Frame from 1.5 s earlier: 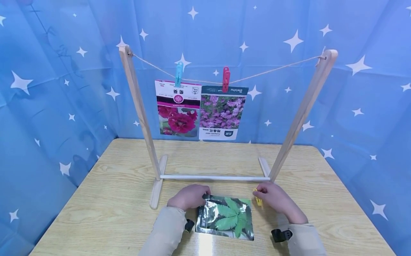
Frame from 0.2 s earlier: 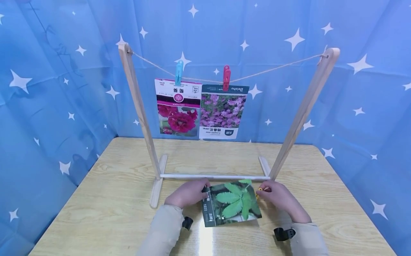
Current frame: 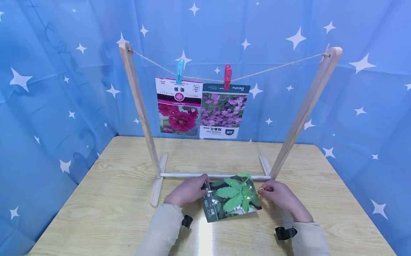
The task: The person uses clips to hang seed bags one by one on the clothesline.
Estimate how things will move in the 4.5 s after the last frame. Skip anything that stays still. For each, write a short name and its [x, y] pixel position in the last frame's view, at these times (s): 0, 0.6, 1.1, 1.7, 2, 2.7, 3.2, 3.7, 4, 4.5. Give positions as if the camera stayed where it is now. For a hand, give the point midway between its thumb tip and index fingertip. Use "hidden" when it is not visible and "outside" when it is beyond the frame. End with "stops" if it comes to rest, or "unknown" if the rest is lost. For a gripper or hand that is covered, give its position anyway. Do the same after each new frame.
green leaf seed packet: [231, 197] [233, 189] [234, 187] [234, 182] [233, 182] [233, 182] [238, 180] [240, 176] [239, 172] [241, 170]
yellow clothespin: [260, 193] [265, 190] [266, 190] [262, 190] [263, 186] [266, 181] [269, 179] [272, 175] [269, 177] [274, 174]
left hand: [214, 188] [214, 186] [216, 185] [215, 188] [213, 187] [214, 187] [215, 184] [216, 181] [216, 178] [217, 175]
right hand: [265, 192] [268, 191] [269, 191] [270, 188] [273, 185] [275, 181] [278, 179] [278, 178] [278, 177] [282, 175]

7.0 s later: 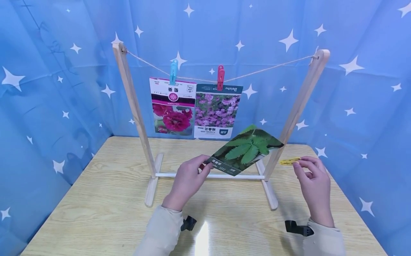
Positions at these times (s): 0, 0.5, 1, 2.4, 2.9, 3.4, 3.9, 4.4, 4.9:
green leaf seed packet: [245, 150] [249, 143] [253, 140] [258, 119] [258, 118] [255, 117] [258, 118] stops
yellow clothespin: [290, 161] [288, 160] [288, 160] [293, 161] [290, 161] [282, 154] [294, 135] [294, 110] [290, 87]
left hand: [218, 164] [223, 159] [227, 157] [239, 146] [240, 144] [240, 145] [243, 146] stops
right hand: [301, 164] [299, 164] [299, 164] [303, 164] [302, 164] [295, 157] [310, 136] [308, 112] [304, 84]

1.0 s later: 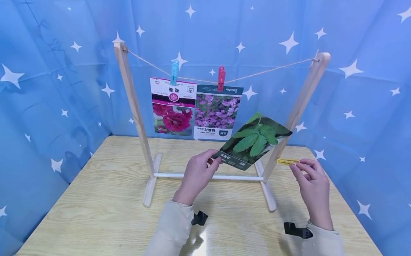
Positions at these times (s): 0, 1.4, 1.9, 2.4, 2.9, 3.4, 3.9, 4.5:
green leaf seed packet: [252, 142] [258, 121] [258, 120] [255, 119] [258, 119] stops
yellow clothespin: [287, 162] [292, 162] [289, 163] [281, 156] [294, 137] [294, 112] [291, 89] [288, 63]
left hand: [227, 158] [239, 147] [239, 145] [240, 146] [243, 147] [242, 146] stops
right hand: [298, 165] [302, 166] [301, 166] [294, 159] [309, 138] [308, 114] [304, 87] [302, 55]

